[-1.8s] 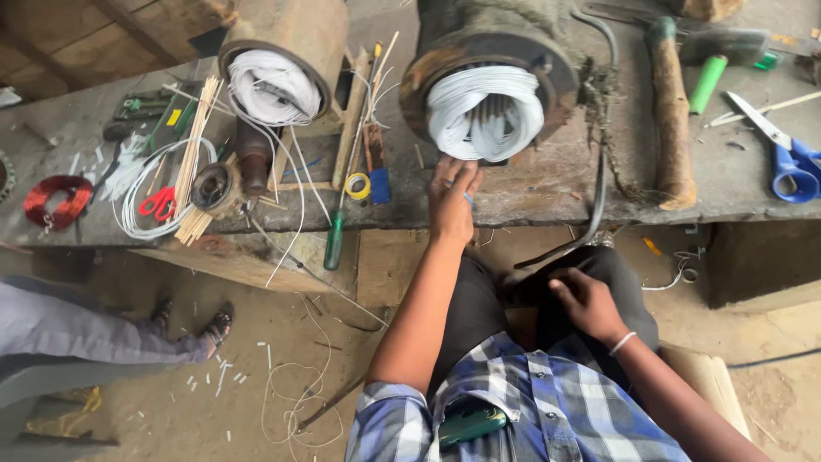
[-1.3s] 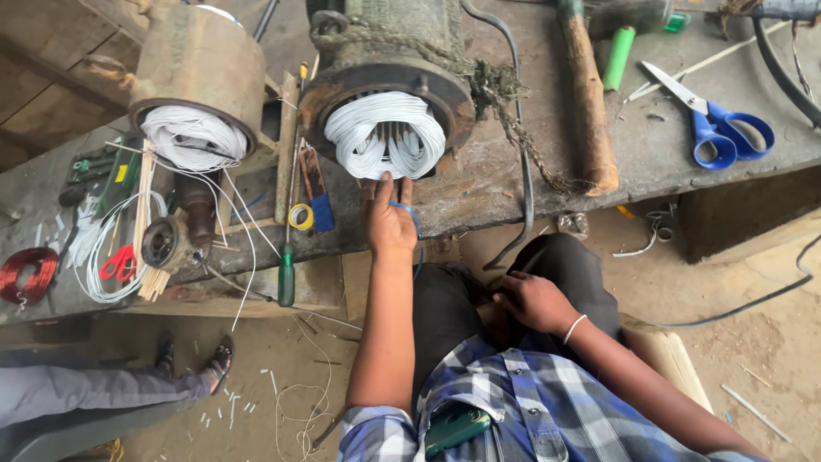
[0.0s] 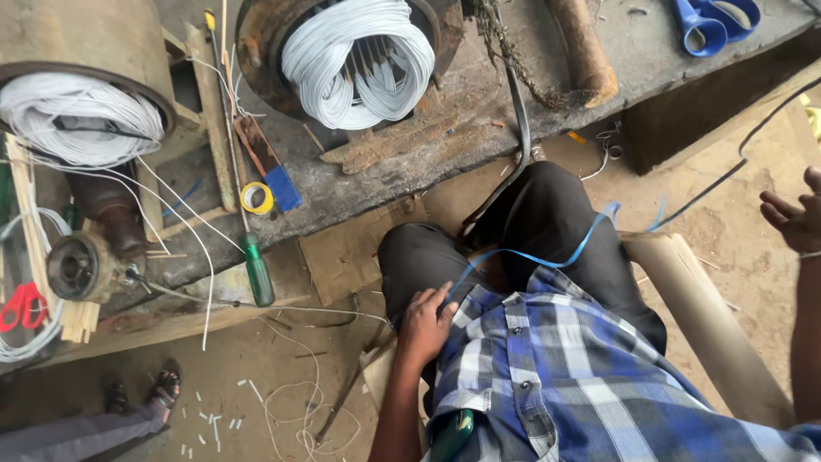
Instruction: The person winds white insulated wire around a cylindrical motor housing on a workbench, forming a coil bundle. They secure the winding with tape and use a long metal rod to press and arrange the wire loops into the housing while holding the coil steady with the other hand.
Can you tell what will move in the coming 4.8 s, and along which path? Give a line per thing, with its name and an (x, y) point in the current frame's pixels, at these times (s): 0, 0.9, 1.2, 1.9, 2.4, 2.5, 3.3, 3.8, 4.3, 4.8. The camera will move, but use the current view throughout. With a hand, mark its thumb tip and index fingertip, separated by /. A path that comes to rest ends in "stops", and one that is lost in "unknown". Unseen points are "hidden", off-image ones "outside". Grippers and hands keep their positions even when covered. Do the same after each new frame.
yellow tape roll: (257, 198) (269, 183) (278, 180) (524, 245) (513, 242) (513, 241) (505, 241) (499, 246) (500, 244) (505, 254)
thin blue ribbon: (545, 263) (520, 284) (529, 279) stops
left hand: (454, 305)/(446, 287) (274, 208)/(252, 188) (266, 191)/(264, 184) (522, 259)/(523, 252) (513, 255)/(512, 251) (512, 255)/(506, 252) (511, 252)/(508, 253) (506, 260)/(498, 256) (500, 258)/(499, 247) (491, 258)/(499, 248)
right hand: (812, 159)/(777, 156) (562, 240)/(524, 234) (556, 247)/(524, 238) (537, 266)/(516, 223) (530, 266)/(524, 248) (530, 262)/(525, 243) (532, 251)/(535, 252) (595, 179)/(599, 174) (572, 194)/(574, 173) (536, 252)/(520, 255)

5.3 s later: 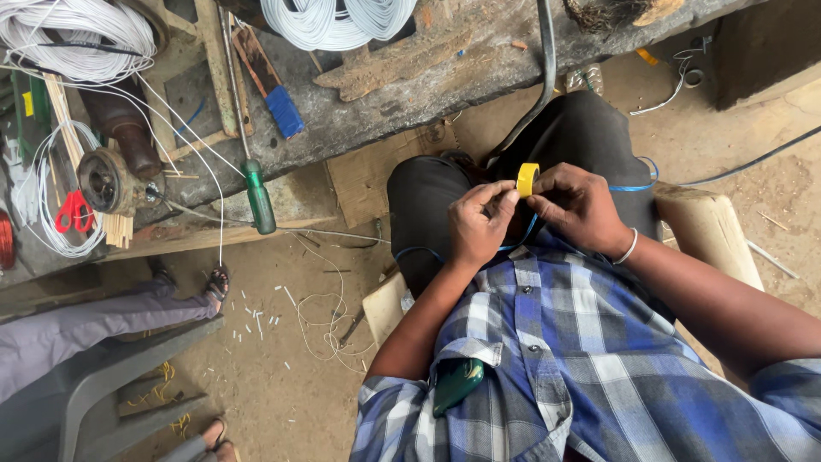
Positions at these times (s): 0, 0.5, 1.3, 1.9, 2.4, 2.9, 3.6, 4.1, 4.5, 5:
yellow tape roll: (527, 180) (518, 189) (526, 176) (525, 177) (528, 174) (526, 177) (520, 193) (546, 163) stops
long green-handled screwdriver: (239, 105) (239, 105) (239, 105) (239, 105) (239, 105) (239, 105) (239, 105) (227, 108) (241, 84) (207, 158)
left hand: (515, 190)/(513, 183) (506, 193)/(511, 195) (516, 193)/(513, 186) (484, 180)/(489, 183) (517, 192)/(512, 186) (487, 178)/(490, 185) (501, 187)/(506, 189) (251, 77)/(240, 73) (243, 68)/(240, 72) (247, 217)/(229, 211)
right hand: (531, 203)/(536, 195) (529, 205)/(525, 202) (532, 196)/(530, 186) (540, 188)/(530, 186) (534, 195)/(532, 188) (541, 188)/(530, 185) (530, 210)/(534, 203) (556, 177)/(554, 176) (554, 176)/(552, 174) (551, 175)/(548, 172)

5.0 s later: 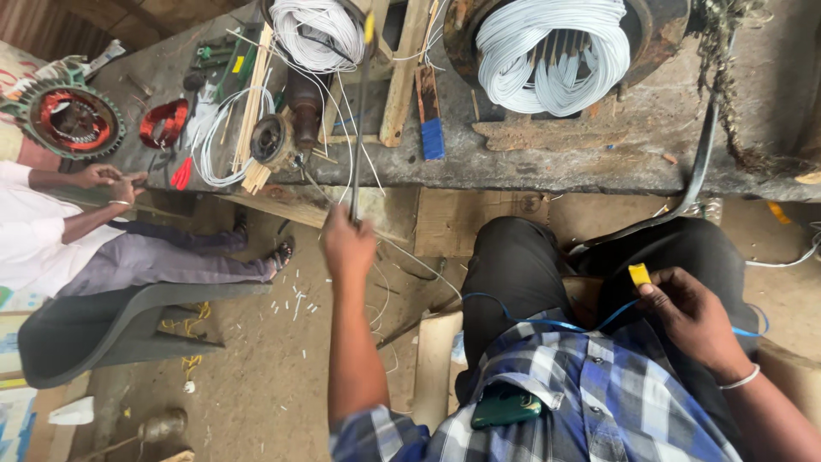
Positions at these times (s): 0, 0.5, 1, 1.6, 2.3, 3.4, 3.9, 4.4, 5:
yellow tape roll: (639, 275) (651, 267) (655, 277) (654, 290) (655, 335) (661, 318) (669, 324) (648, 312) (649, 327)
long green-handled screwdriver: (358, 160) (438, 258) (528, 307) (525, 310) (527, 307) (518, 311) stops
left hand: (362, 216)/(351, 206) (457, 230)/(463, 223) (577, 311)/(597, 293) (642, 315)/(643, 257) (651, 311)/(662, 298) (650, 330)/(648, 323) (642, 323)/(641, 316) (635, 312)/(633, 302) (638, 312)/(629, 278)
right hand: (646, 290)/(643, 286) (663, 280)/(658, 276) (650, 304)/(656, 275) (674, 319)/(670, 299) (676, 374)/(664, 348) (710, 357)/(684, 329) (717, 362)/(690, 330) (686, 356)/(657, 321) (692, 375)/(661, 343)

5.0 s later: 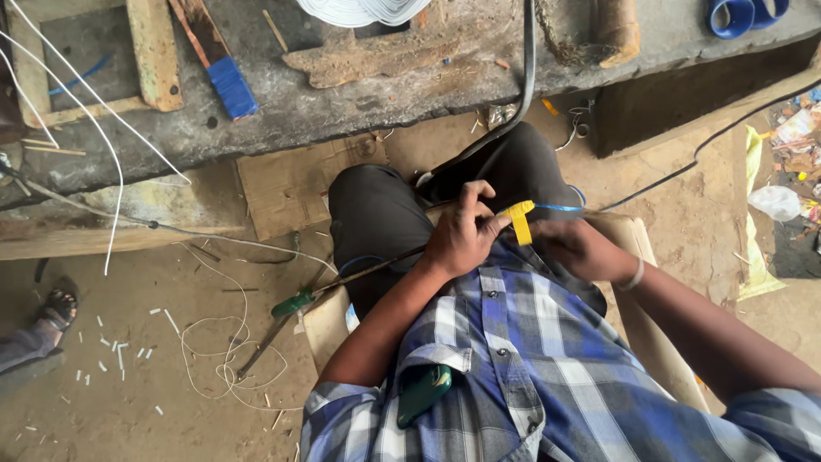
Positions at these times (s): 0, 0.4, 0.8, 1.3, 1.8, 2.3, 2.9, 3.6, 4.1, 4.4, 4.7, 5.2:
yellow tape roll: (521, 227) (512, 192) (513, 184) (515, 173) (518, 160) (205, 61) (210, 28) outside stops
long green-handled screwdriver: (403, 255) (406, 252) (395, 249) (371, 247) (342, 286) (335, 266) (331, 264) outside (600, 98) outside outside outside
left hand: (507, 217)/(491, 189) (510, 212)/(487, 179) (503, 190)/(500, 160) (470, 165)/(470, 156) (442, 205)/(445, 183) (412, 202)/(411, 191) (405, 193)/(403, 193) outside (357, 38)/outside outside outside outside
right hand: (550, 254)/(523, 237) (536, 214)/(515, 201) (516, 192)/(514, 177) (509, 245)/(509, 255) (520, 170)/(515, 151) (193, 83)/(174, 51) (181, 28)/outside (401, 272)/(365, 190) (603, 130)/(599, 86) (683, 4)/outside outside outside

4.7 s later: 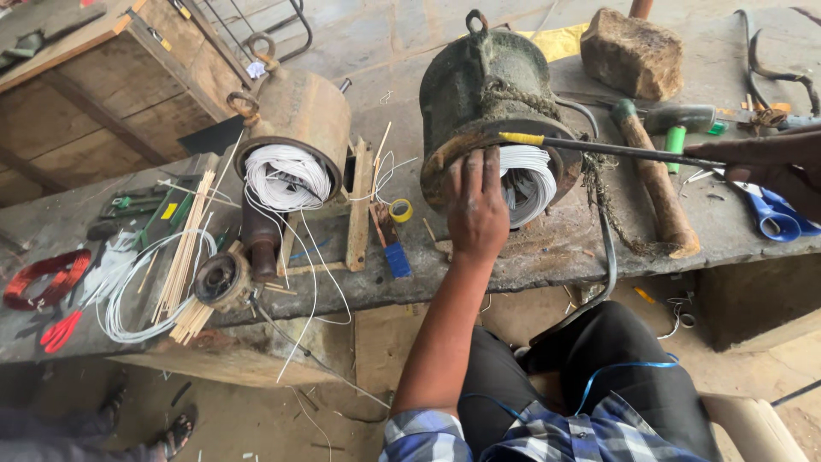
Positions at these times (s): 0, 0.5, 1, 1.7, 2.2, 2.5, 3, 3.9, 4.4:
long green-handled screwdriver: (731, 166) (731, 133) (613, 263) (742, 212) (736, 165) (709, 194) (698, 237) (688, 241) (633, 272)
left hand: (493, 178)/(492, 144) (485, 177)/(486, 149) (484, 178)/(485, 156) (495, 178)/(496, 152) (491, 180)/(497, 156) (491, 181)/(498, 158) (489, 181)/(498, 158) (511, 181)/(499, 162) (506, 182)/(494, 169)
right hand: (721, 188)/(696, 166) (695, 149)/(659, 133) (597, 263)/(584, 224) (713, 224)/(677, 198) (727, 174)/(660, 153) (700, 203)/(637, 178) (671, 239)/(623, 192) (646, 245)/(616, 203) (609, 272)/(597, 239)

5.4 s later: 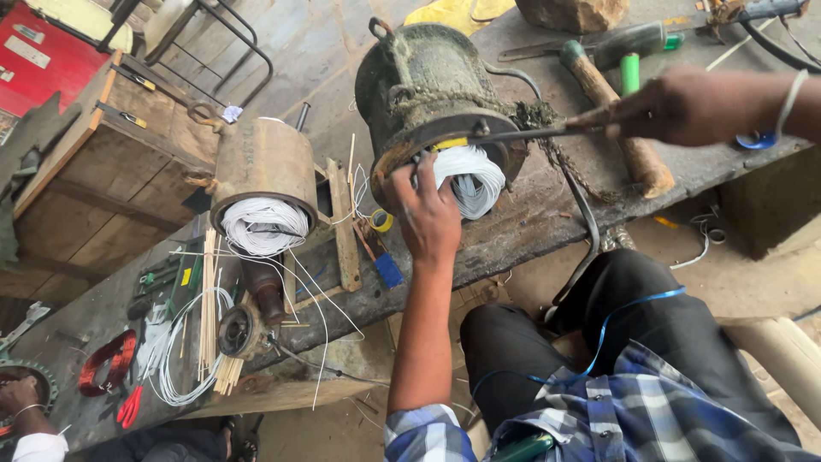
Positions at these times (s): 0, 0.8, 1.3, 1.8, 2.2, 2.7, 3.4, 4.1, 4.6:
long green-handled screwdriver: (635, 122) (637, 189) (603, 248) (599, 189) (629, 178) (622, 142) (631, 154) (648, 167) (647, 96)
left hand: (446, 183)/(431, 157) (435, 177)/(427, 156) (437, 179)/(429, 167) (436, 178)/(426, 170) (437, 176)/(427, 166) (448, 175)/(431, 167) (449, 176)/(431, 163) (448, 174)/(428, 167) (450, 174)/(426, 197)
right hand: (622, 143)/(594, 128) (589, 195)/(548, 162) (562, 232)/(536, 203) (567, 195)/(543, 169) (582, 188)/(558, 166) (600, 156)/(574, 146) (593, 169)/(559, 145) (626, 190)/(600, 162) (637, 119)/(605, 105)

